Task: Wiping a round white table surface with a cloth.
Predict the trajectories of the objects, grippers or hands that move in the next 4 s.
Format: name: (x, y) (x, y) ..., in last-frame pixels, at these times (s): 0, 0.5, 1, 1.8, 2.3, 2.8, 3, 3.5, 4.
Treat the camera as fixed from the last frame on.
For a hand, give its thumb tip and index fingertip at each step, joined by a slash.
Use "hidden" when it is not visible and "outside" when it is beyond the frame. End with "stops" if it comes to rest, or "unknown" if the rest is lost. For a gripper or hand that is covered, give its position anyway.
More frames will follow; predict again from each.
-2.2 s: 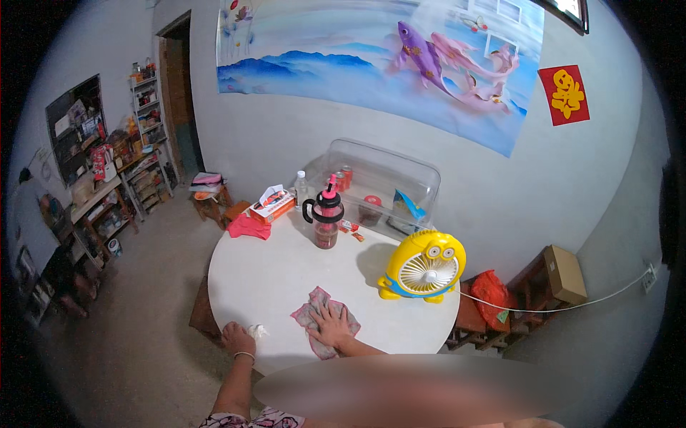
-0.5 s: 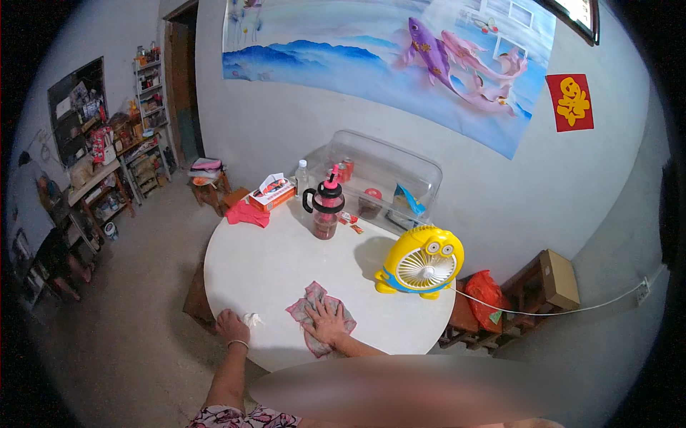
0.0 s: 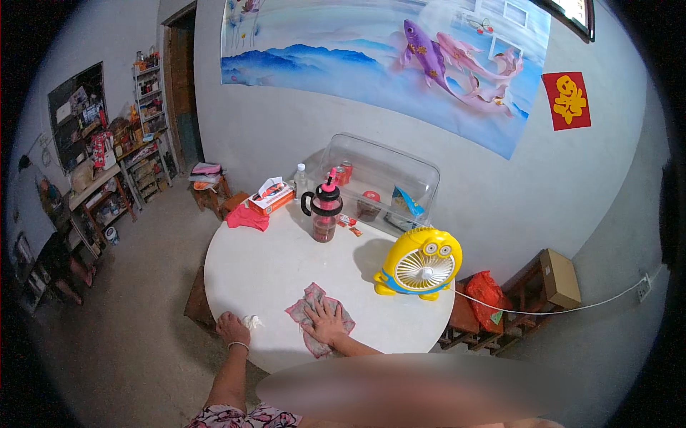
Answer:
pink and gray cloth: (318, 318) (332, 329) (343, 344) (333, 329) (332, 320) hidden hidden hidden (332, 322)
right hand: (303, 326)/(307, 306) (318, 342)/(320, 322) (328, 356)/(330, 336) (318, 337)/(322, 318) (317, 328)/(321, 310) unknown

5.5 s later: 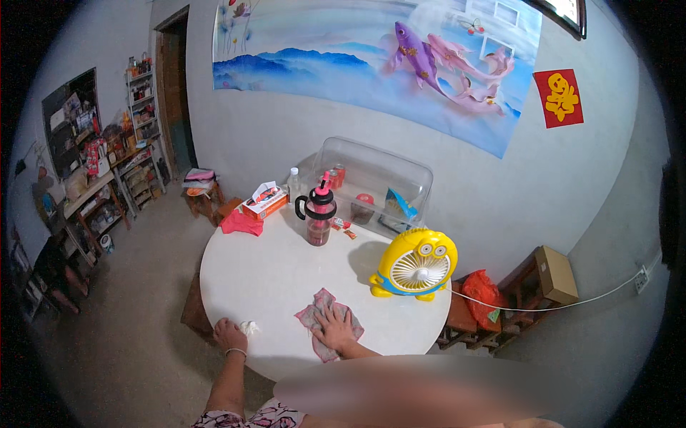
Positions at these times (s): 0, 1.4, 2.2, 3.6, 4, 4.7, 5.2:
pink and gray cloth: (328, 323) (327, 323) (309, 271) (233, 254) (231, 271) (300, 263) (348, 255)
left hand: (235, 328)/(235, 326) (236, 334)/(234, 331) (239, 318)/(239, 317) (228, 314)/(228, 313) (234, 315)/(234, 315) (243, 316)/(243, 317) (242, 310)/(242, 311)
right hand: (313, 331)/(317, 312) (312, 329)/(316, 312) (295, 273)/(303, 260) (221, 257)/(226, 243) (221, 281)/(219, 267) unknown

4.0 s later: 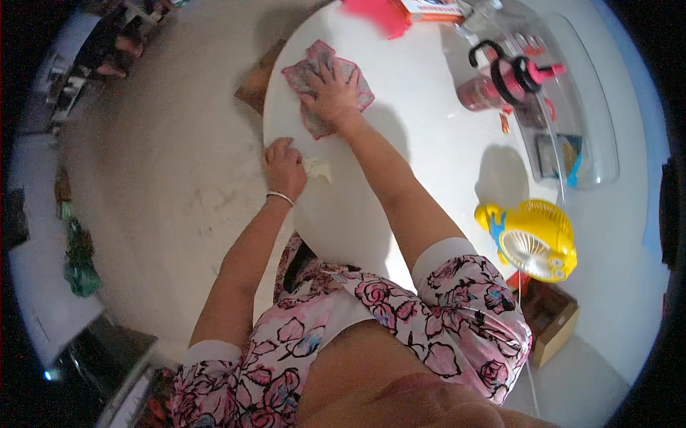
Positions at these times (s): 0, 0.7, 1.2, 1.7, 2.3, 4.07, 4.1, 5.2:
pink and gray cloth: (327, 88) (437, 137) (492, 172) (509, 142) (502, 163) (487, 277) (485, 280) hidden
left hand: (298, 161)/(299, 161) (311, 165)/(310, 166) (314, 159)/(314, 159) (318, 154)/(319, 153) (320, 158)/(320, 158) (319, 178)/(318, 177) (319, 178)/(318, 177) (320, 184)/(318, 182)

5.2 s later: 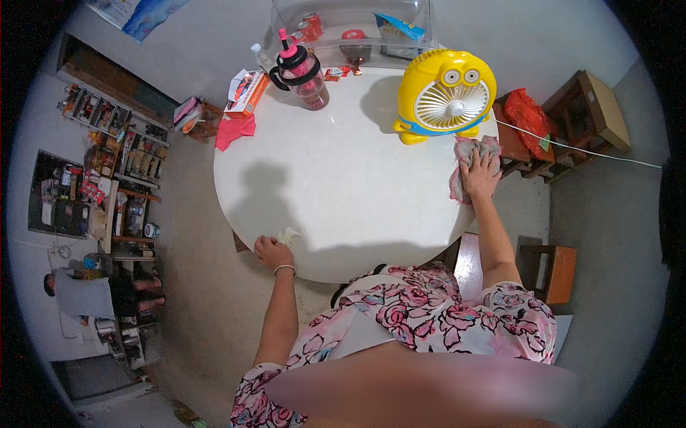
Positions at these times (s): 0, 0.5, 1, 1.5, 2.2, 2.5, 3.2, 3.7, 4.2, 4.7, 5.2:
pink and gray cloth: hidden (464, 175) (401, 182) (392, 212) (381, 206) (375, 217) hidden hidden (359, 215) (304, 204) (223, 181)
left hand: (274, 242)/(274, 242) (272, 243)/(268, 239) (272, 233)/(271, 232) (264, 257)/(263, 255) (264, 251)/(257, 248) (263, 252)/(258, 249) (264, 251)/(262, 249) (265, 254)/(261, 250) (265, 247)/(260, 244) (264, 252)/(263, 251) (258, 251)/(257, 249)

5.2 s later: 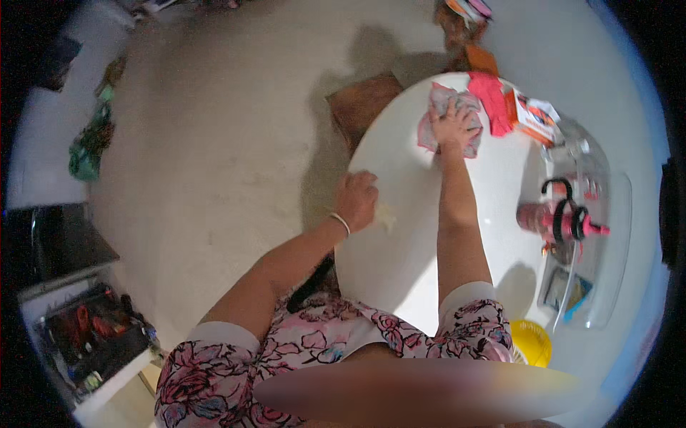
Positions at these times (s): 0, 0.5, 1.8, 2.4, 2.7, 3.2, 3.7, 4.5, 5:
pink and gray cloth: (451, 121) (426, 190) (381, 307) (364, 262) (382, 256) (457, 169) (502, 280) (483, 371) (480, 378)
crumpled white tissue: (385, 217) (385, 217) (350, 191) (420, 277) (431, 338) (445, 327) (462, 318) (468, 368) (466, 364)
left hand: (370, 201)/(371, 196) (371, 217)/(372, 210) (343, 217)/(343, 212) (398, 309)/(420, 280) (374, 290)/(404, 272) (474, 190)/(484, 166) (498, 300)/(516, 286) (476, 380)/(487, 371) (545, 383)/(565, 370)
right hand: (432, 109)/(454, 99) (405, 188)/(423, 165) (363, 298)/(390, 286) (412, 288)/(419, 276) (428, 346)/(439, 342) (450, 336)/(465, 334) (471, 333)/(487, 330) (481, 389)/(492, 385) (472, 382)/(487, 375)

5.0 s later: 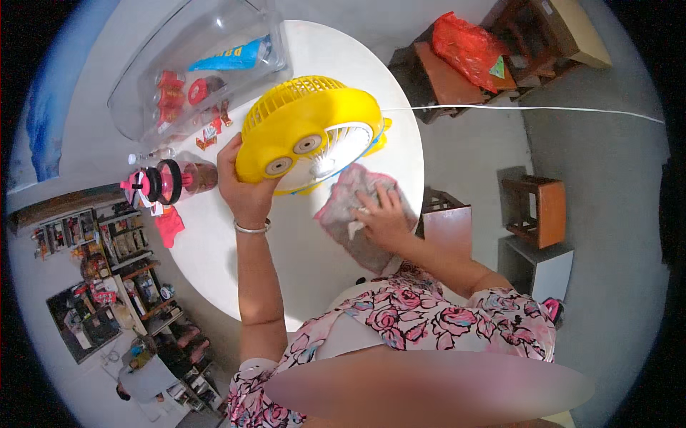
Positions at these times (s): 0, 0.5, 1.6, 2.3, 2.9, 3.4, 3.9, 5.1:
pink and gray cloth: (364, 214) (355, 56) (400, 103) (327, 328) (294, 346) (264, 322) (210, 297) (263, 333)
crumpled white tissue: (356, 226) hidden (394, 114) (340, 245) (303, 332) (314, 313) (291, 292) (303, 312)
yellow cartoon desk fan: (311, 135) (286, 98) (302, 121) (308, 147) stops
left hand: (287, 163)/(245, 138) (253, 90)/(221, 88) (275, 126)/(242, 119) (350, 339)/(326, 331) (325, 355)/(300, 344) (281, 323)/(263, 312) (215, 292)/(203, 288) (278, 337)/(261, 327)
right hand: (365, 229)/(352, 212) (344, 73)/(343, 57) (397, 118)/(398, 93) (335, 335)/(321, 321) (306, 338)/(299, 327) (322, 319)/(314, 317) (296, 296)/(288, 291) (308, 314)/(302, 311)

